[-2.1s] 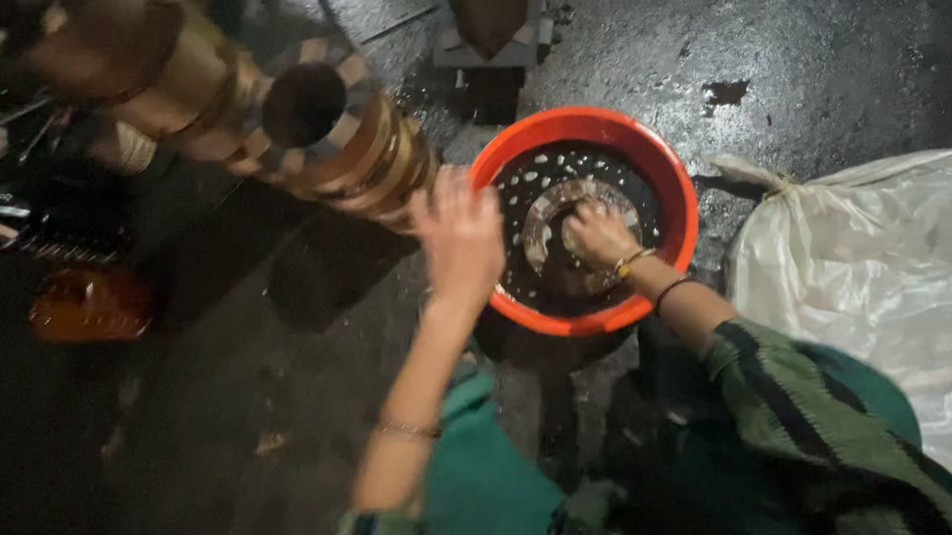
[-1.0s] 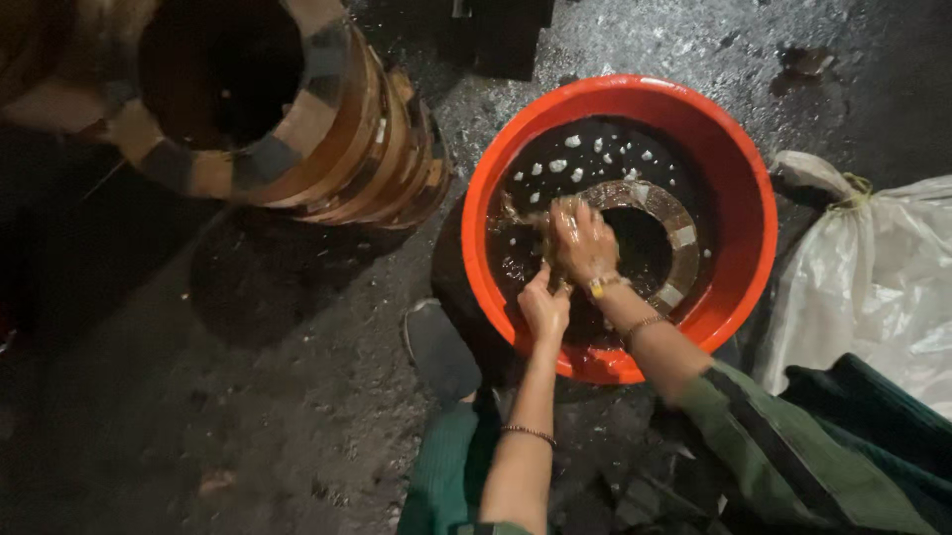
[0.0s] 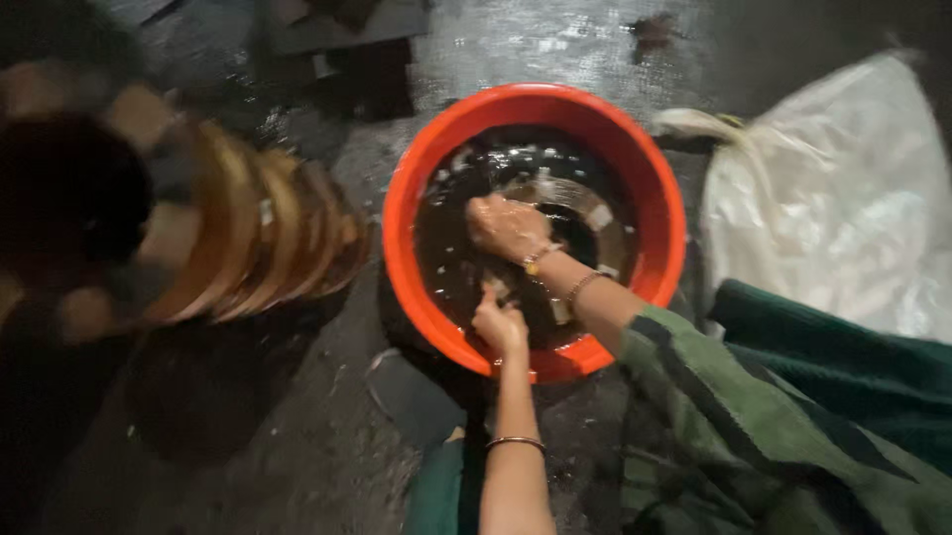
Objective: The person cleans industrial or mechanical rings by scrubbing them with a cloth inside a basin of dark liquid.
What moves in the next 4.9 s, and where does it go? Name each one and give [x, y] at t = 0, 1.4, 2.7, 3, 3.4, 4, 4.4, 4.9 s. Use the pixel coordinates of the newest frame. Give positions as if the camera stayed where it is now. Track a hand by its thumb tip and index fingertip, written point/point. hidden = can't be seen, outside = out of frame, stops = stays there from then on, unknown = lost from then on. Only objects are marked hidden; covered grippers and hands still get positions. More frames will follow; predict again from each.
brown metal ring with tape patches: [553, 250] [548, 254] [538, 262] [540, 256] [541, 257] [538, 251] [548, 267] [552, 267]
wet beige cleaning cloth: [491, 226] [519, 256] [570, 254] [574, 260] [553, 235] [510, 244] [500, 310] [470, 269]
left hand: [505, 307]/[490, 289] [506, 302]/[489, 284] [533, 303]/[472, 301] [536, 297]/[469, 300] [532, 302]/[469, 297] [467, 341]/[484, 304] stops
right hand: [477, 240]/[483, 222] [526, 261]/[527, 232] [553, 201]/[572, 190] [570, 215]/[579, 204] [537, 225]/[545, 199] [494, 250]/[505, 232] [517, 322]/[499, 298] [450, 260]/[447, 255]

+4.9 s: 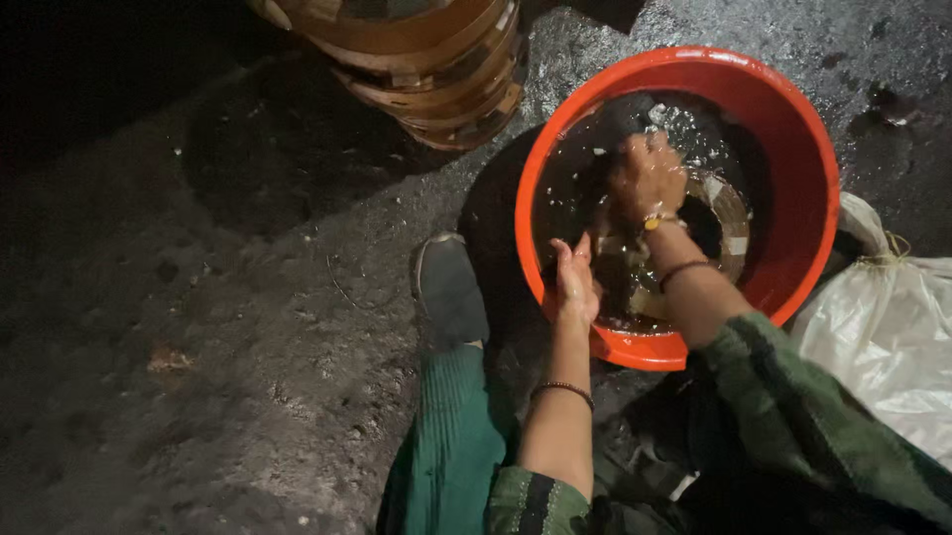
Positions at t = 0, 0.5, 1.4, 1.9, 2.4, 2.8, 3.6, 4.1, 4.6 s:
brown metal ring with tape patches: [669, 242] [679, 214] [659, 202] [636, 200] [649, 189] [676, 217] [697, 194] [694, 190] [710, 162]
wet beige cleaning cloth: [628, 181] [651, 201] [759, 199] [870, 173] [749, 209] [726, 230] [753, 203] [765, 152] [787, 132]
left hand: [555, 240]/[588, 234] [639, 260]/[621, 209] [633, 267]/[636, 242] [592, 197]/[605, 188] [593, 184]/[606, 182] [660, 147]/[625, 168] [705, 127]/[663, 143] [696, 134]/[656, 152] [665, 135]/[674, 155]
right hand: [617, 160]/[619, 154] [650, 202]/[670, 184] [768, 205]/[756, 175] [882, 189]/[897, 141] [743, 226]/[763, 187] [685, 244]/[726, 206] [725, 202]/[755, 177] [786, 129]/[775, 144] [795, 127]/[789, 122]

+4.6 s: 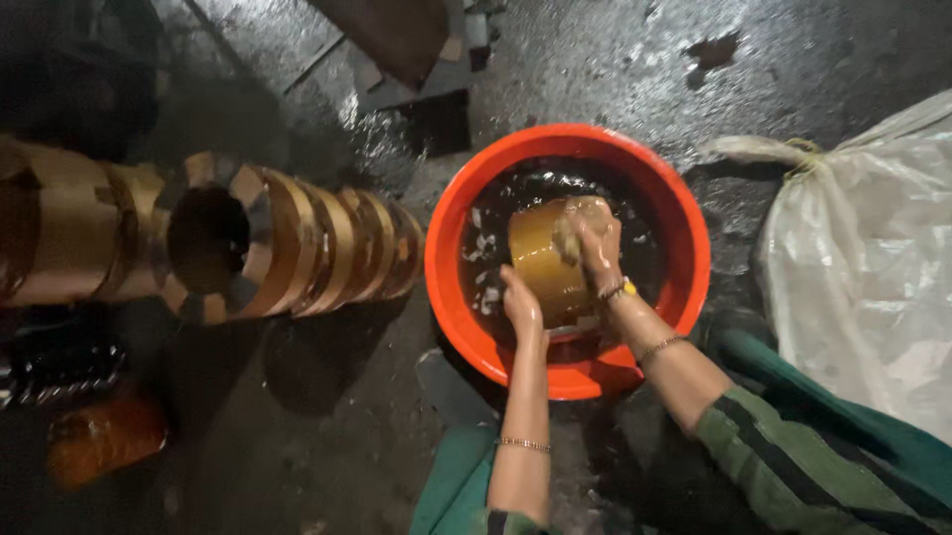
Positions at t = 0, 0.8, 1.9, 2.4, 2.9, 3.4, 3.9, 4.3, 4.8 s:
brown metal ring with tape patches: [558, 267] [551, 324] [552, 311] [561, 333] [563, 336] [553, 322] [556, 333] [547, 315] [551, 322]
wet beige cleaning cloth: [577, 227] [571, 244] [588, 314] [579, 248] [555, 331] [604, 267] [504, 300] [531, 283] [520, 282]
left hand: [503, 277]/[532, 277] [501, 297]/[513, 325] [504, 292]/[529, 294] [516, 300]/[516, 323] [510, 303]/[511, 320] [493, 302]/[501, 314] [506, 295]/[521, 310] stops
right hand: [576, 223]/[575, 218] [555, 238]/[566, 239] [562, 320]/[563, 317] [555, 241]/[571, 246] [541, 327]/[548, 317] [594, 243]/[603, 254] [492, 302]/[492, 274] [531, 314]/[515, 276] [521, 315]/[507, 289]

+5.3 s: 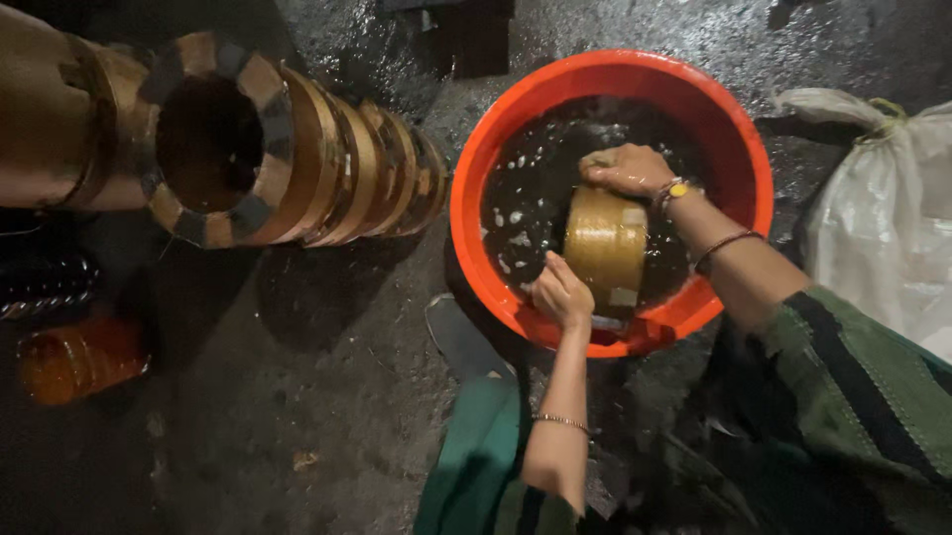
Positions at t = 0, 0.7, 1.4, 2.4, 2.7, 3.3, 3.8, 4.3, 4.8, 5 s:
brown metal ring with tape patches: [607, 250] [610, 242] [596, 266] [584, 273] [589, 253] [600, 258] [610, 260] [609, 244] [618, 239] [622, 251]
wet beige cleaning cloth: [602, 166] [618, 155] [614, 183] [652, 198] [619, 299] [622, 299] [615, 251] [607, 269] [627, 288] [634, 284]
left hand: [551, 257]/[568, 271] [549, 282]/[566, 270] [541, 242]/[550, 274] [524, 241]/[539, 258] [538, 245]/[550, 233] [550, 240]/[565, 252] [559, 204]/[550, 249] [546, 210]/[551, 228] [543, 200]/[545, 227] [549, 216]/[559, 210]
right hand: [590, 177]/[585, 172] [608, 161]/[605, 160] [592, 208]/[593, 193] [657, 196]/[650, 189] [601, 255]/[584, 264] [613, 269]/[594, 251] [616, 268]/[612, 263] [603, 261]/[588, 274] [609, 328]/[626, 260] [602, 307]/[621, 264]

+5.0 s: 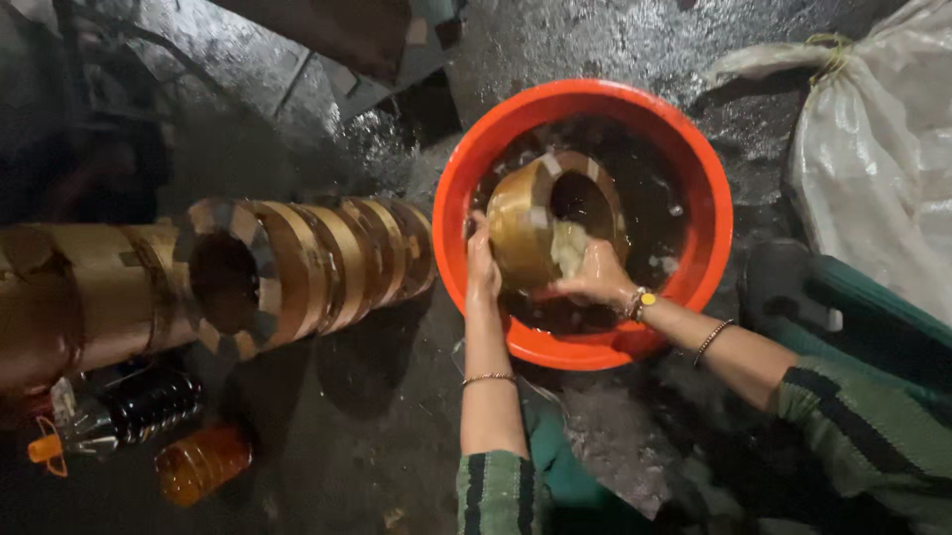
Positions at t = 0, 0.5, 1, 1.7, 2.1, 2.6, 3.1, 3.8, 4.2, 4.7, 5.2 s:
brown metal ring with tape patches: [553, 223] [540, 240] [535, 241] [521, 220] [533, 227] [525, 232] [520, 207] [518, 204] [505, 211] [517, 210] [526, 230]
wet beige cleaning cloth: [568, 250] [560, 293] [555, 225] [539, 228] [560, 253] [553, 219] [561, 233] [491, 238] [503, 133] [494, 227] [562, 149]
left hand: [479, 215]/[494, 205] [488, 229]/[479, 240] [489, 206]/[486, 225] [471, 207]/[468, 219] [478, 199]/[469, 215] [475, 205]/[467, 217] [469, 195]/[462, 209] [458, 214]/[480, 221] [456, 224]/[479, 230] [466, 221]/[482, 230] [475, 221]/[483, 233]
right hand: [544, 281]/[553, 235] [541, 267]/[551, 295] [562, 233]/[551, 233] [539, 207]/[530, 216] [560, 270]/[556, 262] [558, 233]/[553, 227] [558, 197]/[553, 225] [485, 270]/[461, 245] [494, 144]/[512, 119] [501, 251]/[483, 224] [543, 143]/[558, 135]

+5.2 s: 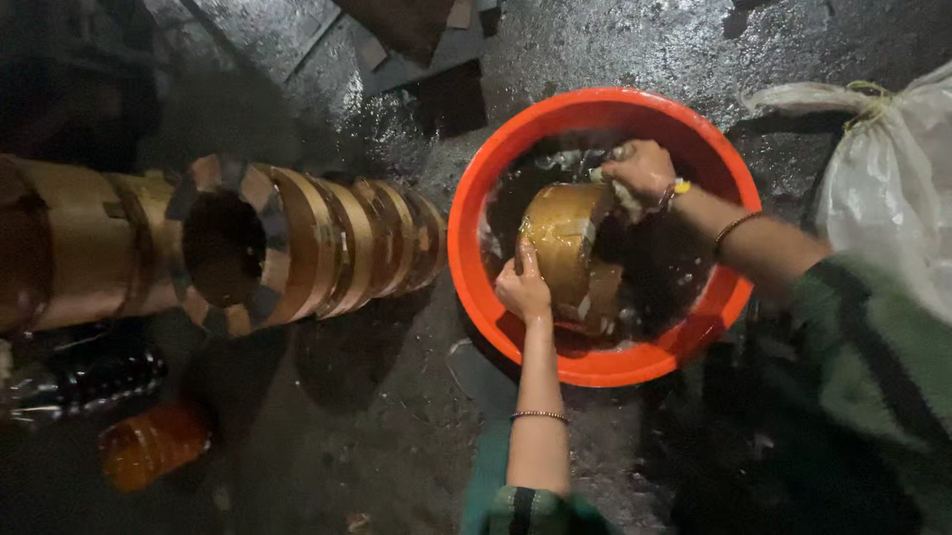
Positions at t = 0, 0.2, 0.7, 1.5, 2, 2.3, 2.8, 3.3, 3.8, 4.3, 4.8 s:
brown metal ring with tape patches: [573, 256] [559, 252] [564, 249] [524, 205] [488, 195] [494, 172] [485, 180] [531, 216] [530, 218] [538, 223] [499, 215]
wet beige cleaning cloth: [620, 181] [605, 193] [594, 293] [564, 253] [507, 249] [504, 245] [509, 234] [620, 223] [535, 222] [501, 221] [641, 91]
left hand: [524, 238]/[526, 251] [516, 239]/[520, 252] [497, 248]/[516, 244] [388, 247]/[420, 210] [384, 254]/[411, 207] [385, 246]/[426, 194] [392, 244]/[429, 196] [466, 194]/[500, 172] [498, 197]/[507, 174] [497, 208]/[498, 186] [451, 212]/[457, 183]
right hand: [603, 171]/[617, 167] [583, 182]/[595, 172] [555, 272]/[566, 267] [497, 333]/[520, 256] [487, 313]/[522, 245] [491, 305]/[529, 237] [491, 293]/[523, 224] [561, 156]/[563, 170] [491, 176]/[513, 172] [522, 238]/[459, 204] [529, 107]/[514, 80]

